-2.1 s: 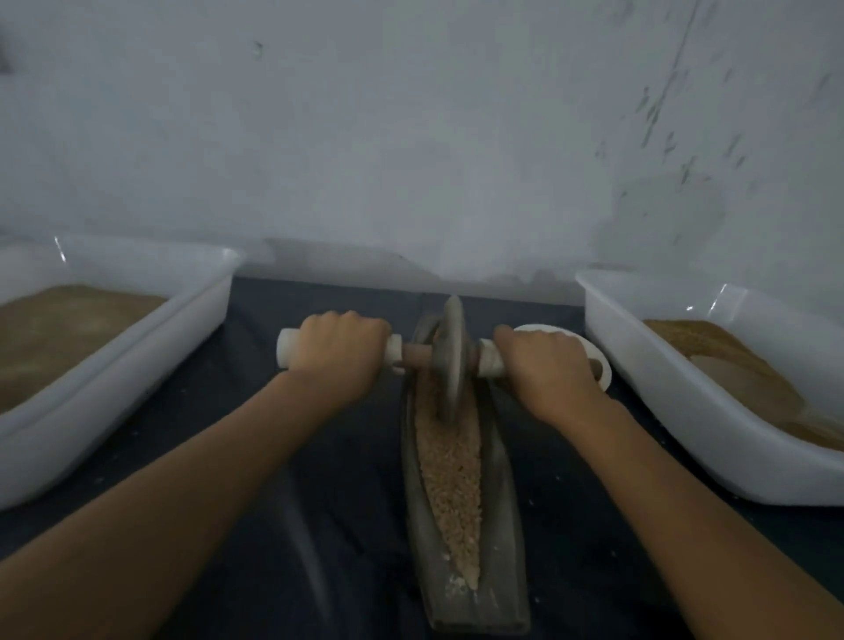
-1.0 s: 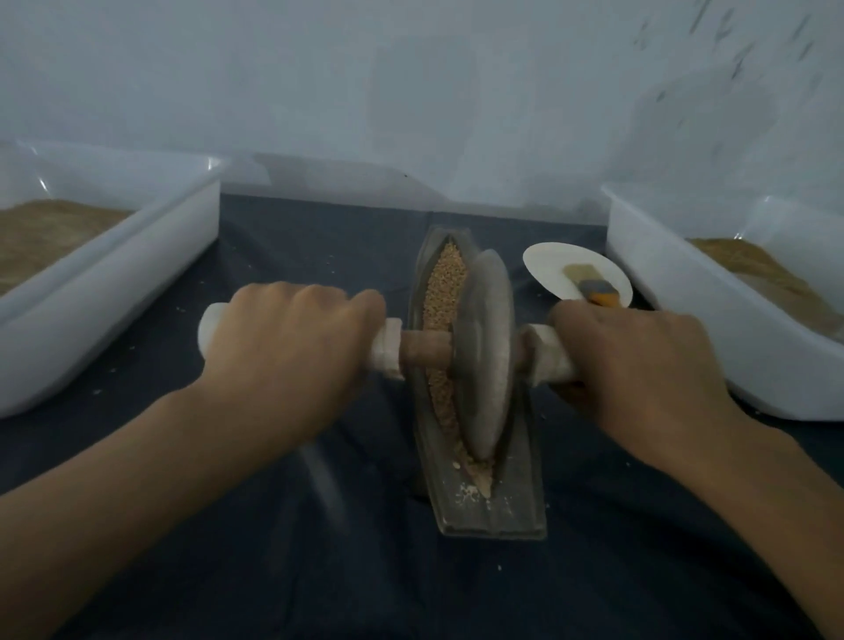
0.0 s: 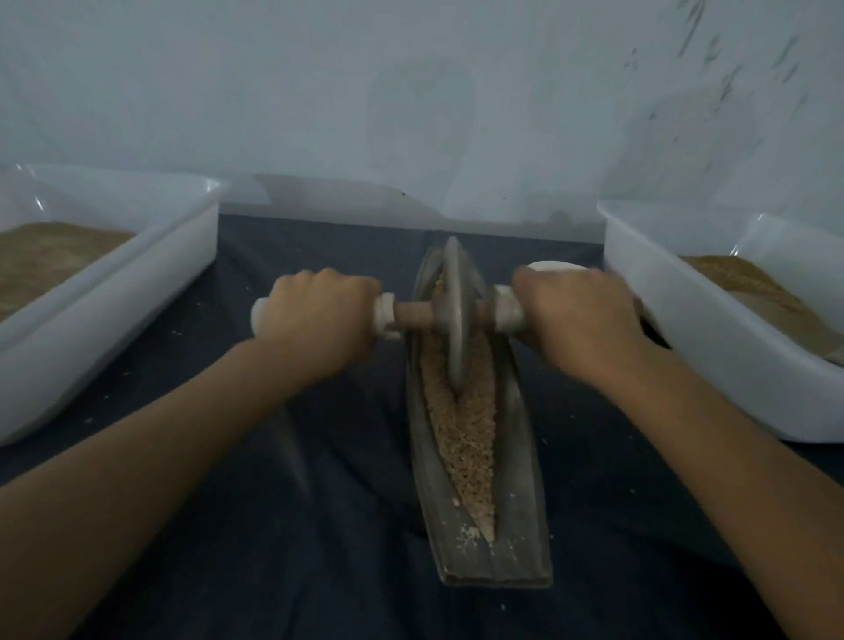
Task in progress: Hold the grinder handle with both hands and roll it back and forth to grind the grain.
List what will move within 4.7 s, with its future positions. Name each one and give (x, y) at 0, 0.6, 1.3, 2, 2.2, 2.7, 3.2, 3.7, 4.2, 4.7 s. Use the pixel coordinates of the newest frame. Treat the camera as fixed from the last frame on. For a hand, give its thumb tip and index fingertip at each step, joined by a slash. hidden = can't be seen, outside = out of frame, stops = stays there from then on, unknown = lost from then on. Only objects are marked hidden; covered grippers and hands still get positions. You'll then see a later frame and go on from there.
metal grinding wheel with wooden axle and white grips: (455, 313) (491, 375) (480, 384) (491, 370) (485, 356) (472, 339) (459, 300) (470, 383) (462, 322) (464, 308)
left hand: (376, 319)/(361, 312) (350, 376)/(344, 362) (343, 422)/(334, 394) (335, 377)/(356, 352) (344, 354)/(362, 338) (374, 323)/(366, 314) (385, 293)/(376, 282) (337, 410)/(329, 380) (374, 322)/(362, 305) (374, 303)/(365, 290)
right hand: (522, 326)/(537, 302) (555, 414)/(573, 382) (585, 404)/(583, 375) (556, 417)/(568, 383) (548, 404)/(564, 371) (533, 365)/(545, 341) (522, 311)/(541, 294) (596, 417)/(596, 381) (545, 351)/(552, 322) (526, 322)/(541, 301)

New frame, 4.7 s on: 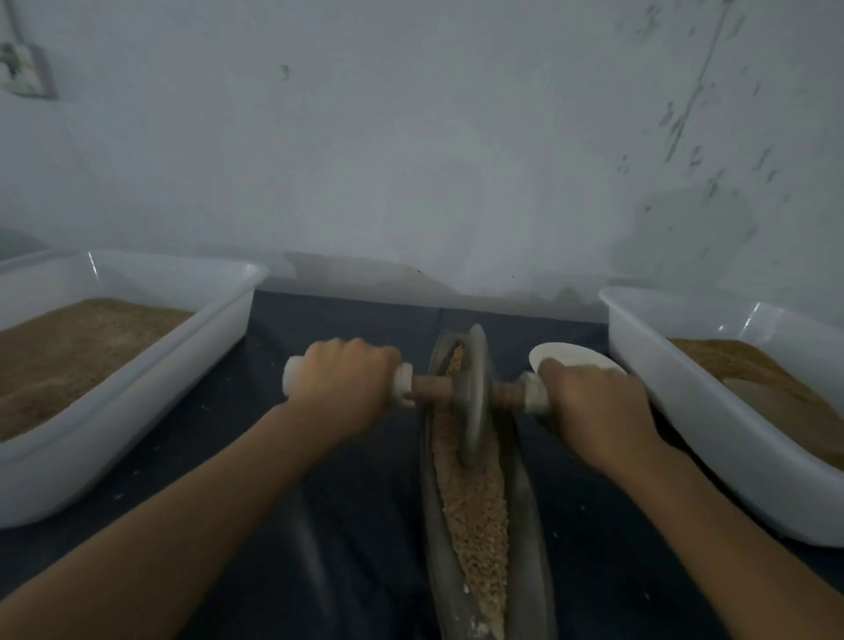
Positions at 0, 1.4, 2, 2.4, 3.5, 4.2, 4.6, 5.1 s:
metal grinding wheel with wooden axle and white grips: (475, 393) (478, 436) (490, 476) (475, 378) (474, 451) (459, 380) (482, 434) (489, 432)
left hand: (390, 386)/(383, 374) (373, 432)/(360, 418) (328, 507)/(329, 481) (391, 368)/(386, 355) (362, 475)/(348, 456) (381, 380)/(372, 373) (352, 452)/(354, 427) (363, 422)/(367, 406)
right hand: (534, 407)/(548, 389) (573, 476)/(580, 440) (612, 532)/(619, 500) (544, 393)/(553, 388) (601, 481)/(589, 457) (543, 378)/(538, 362) (580, 480)/(582, 449) (563, 453)/(570, 440)

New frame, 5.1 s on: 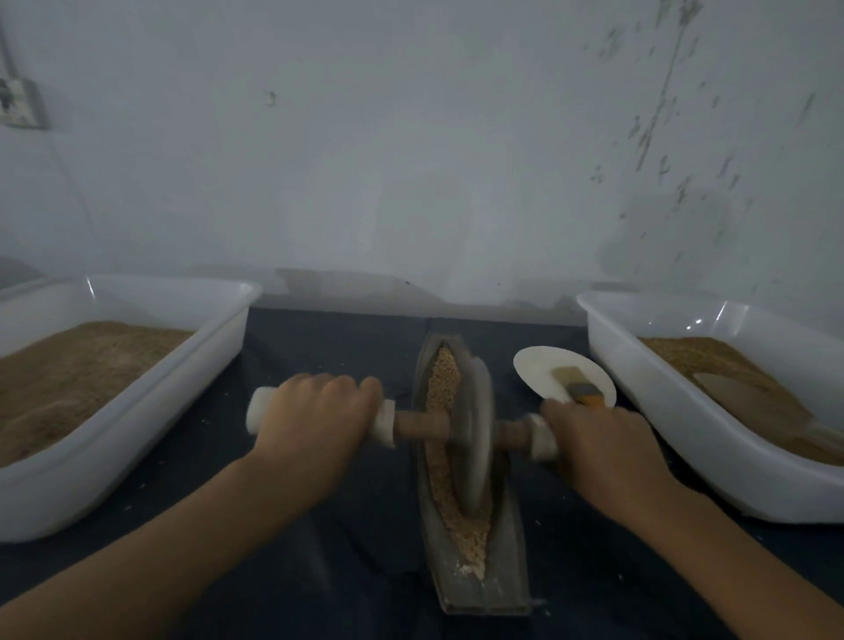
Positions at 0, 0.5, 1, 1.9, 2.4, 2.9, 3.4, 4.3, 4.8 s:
metal grinding wheel with wooden axle and white grips: (475, 431) (452, 372) (467, 445) (464, 419) (466, 411) (455, 375) (480, 442) (454, 401) (481, 454)
left hand: (357, 428)/(360, 412) (371, 366)/(367, 360) (342, 476)/(339, 447) (352, 411)/(347, 406) (360, 401)/(358, 392) (370, 370)/(368, 361) (335, 462)/(346, 436) (367, 395)/(354, 392) (353, 464)/(351, 436)
right hand: (544, 449)/(550, 436) (523, 381)/(526, 367) (579, 466)/(573, 442) (546, 436)/(551, 418) (540, 429)/(550, 414) (518, 379)/(525, 371) (545, 464)/(552, 445) (530, 408)/(535, 392) (562, 486)/(571, 464)

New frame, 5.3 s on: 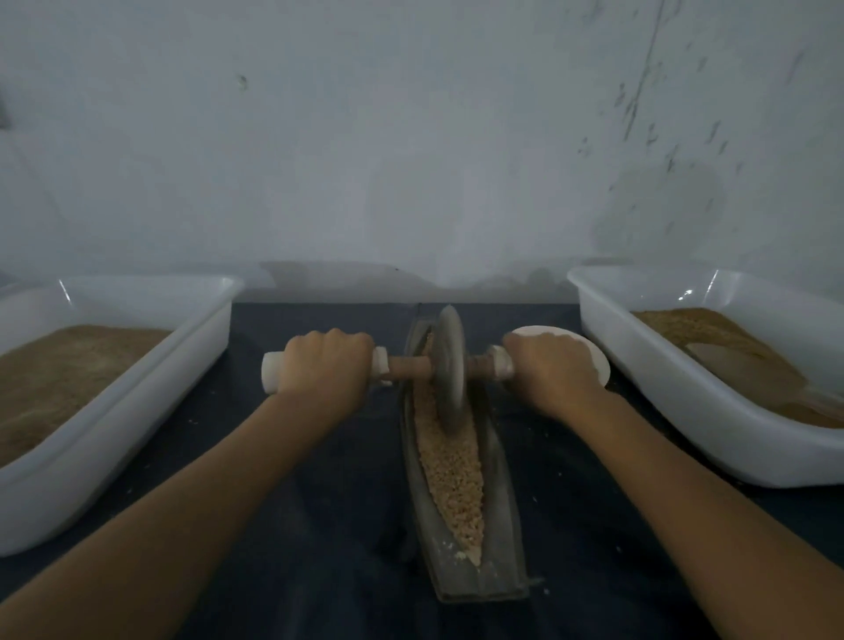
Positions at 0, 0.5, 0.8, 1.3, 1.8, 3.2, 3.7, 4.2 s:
metal grinding wheel with wooden axle and white grips: (448, 368) (450, 394) (448, 380) (443, 373) (461, 443) (443, 436) (438, 371) (452, 409)
left hand: (365, 367)/(359, 356) (364, 393)/(347, 387) (359, 378)/(353, 369) (364, 373)/(358, 369) (366, 440)/(351, 425) (369, 459)/(340, 444) (372, 382)/(357, 375) (367, 408)/(351, 398)
right hand: (507, 368)/(514, 360) (520, 401)/(530, 387) (509, 382)/(512, 371) (501, 374)/(505, 362) (520, 451)/(533, 435) (538, 452)/(528, 423) (511, 366)/(514, 349) (534, 415)/(534, 396)

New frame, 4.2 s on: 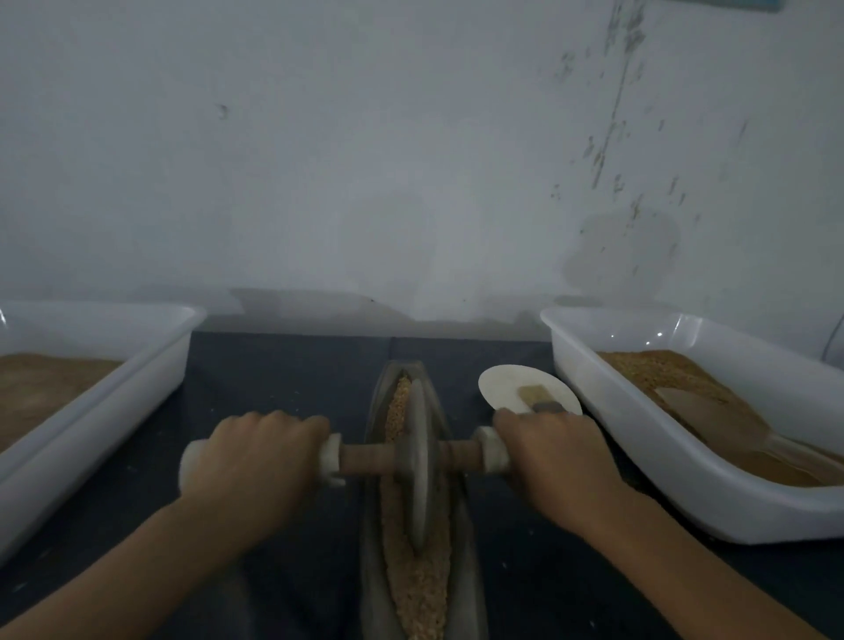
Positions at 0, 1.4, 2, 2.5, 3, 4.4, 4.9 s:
metal grinding wheel with wooden axle and white grips: (419, 458) (423, 507) (421, 503) (411, 412) (408, 461) (433, 512) (425, 473)
left hand: (328, 457)/(310, 446) (304, 553)/(302, 512) (313, 540)/(300, 500) (333, 404)/(327, 399) (331, 461)/(309, 454) (328, 510)/(303, 497) (324, 491)/(322, 460)
right hand: (505, 464)/(505, 445) (522, 509)/(519, 489) (541, 548)/(535, 506) (483, 413)/(487, 399) (488, 470)/(485, 443) (502, 525)/(512, 494) (486, 483)/(500, 472)

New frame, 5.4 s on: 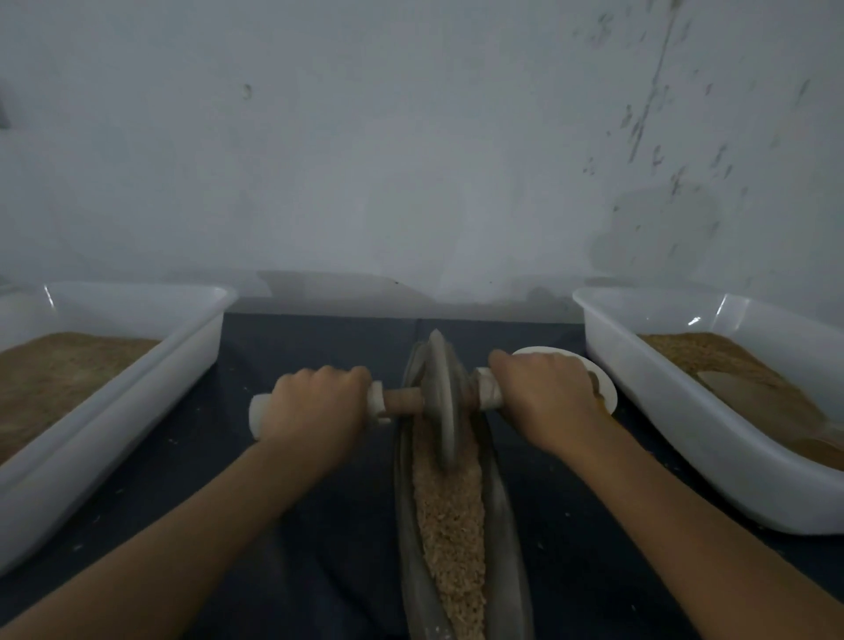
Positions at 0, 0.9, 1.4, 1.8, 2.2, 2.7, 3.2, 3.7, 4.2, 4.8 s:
metal grinding wheel with wooden axle and white grips: (442, 397) (455, 413) (453, 425) (464, 493) (447, 400) (456, 490) (454, 452) (442, 413) (465, 500) (463, 502)
left hand: (367, 400)/(357, 393) (366, 407)/(365, 395) (374, 412)/(369, 401) (369, 488)/(353, 474) (371, 396)/(367, 388) (365, 491)/(344, 483) (368, 457)/(365, 436) (375, 408)/(368, 402) (349, 544)/(343, 495) (345, 537)/(346, 500)
right hand: (499, 387)/(503, 374) (503, 418)/(508, 402) (505, 433)/(515, 424) (531, 508)/(545, 484) (495, 399)/(505, 387) (550, 534)/(545, 490) (512, 457)/(519, 447) (499, 405)/(500, 390) (556, 554)/(555, 507) (563, 521)/(557, 496)

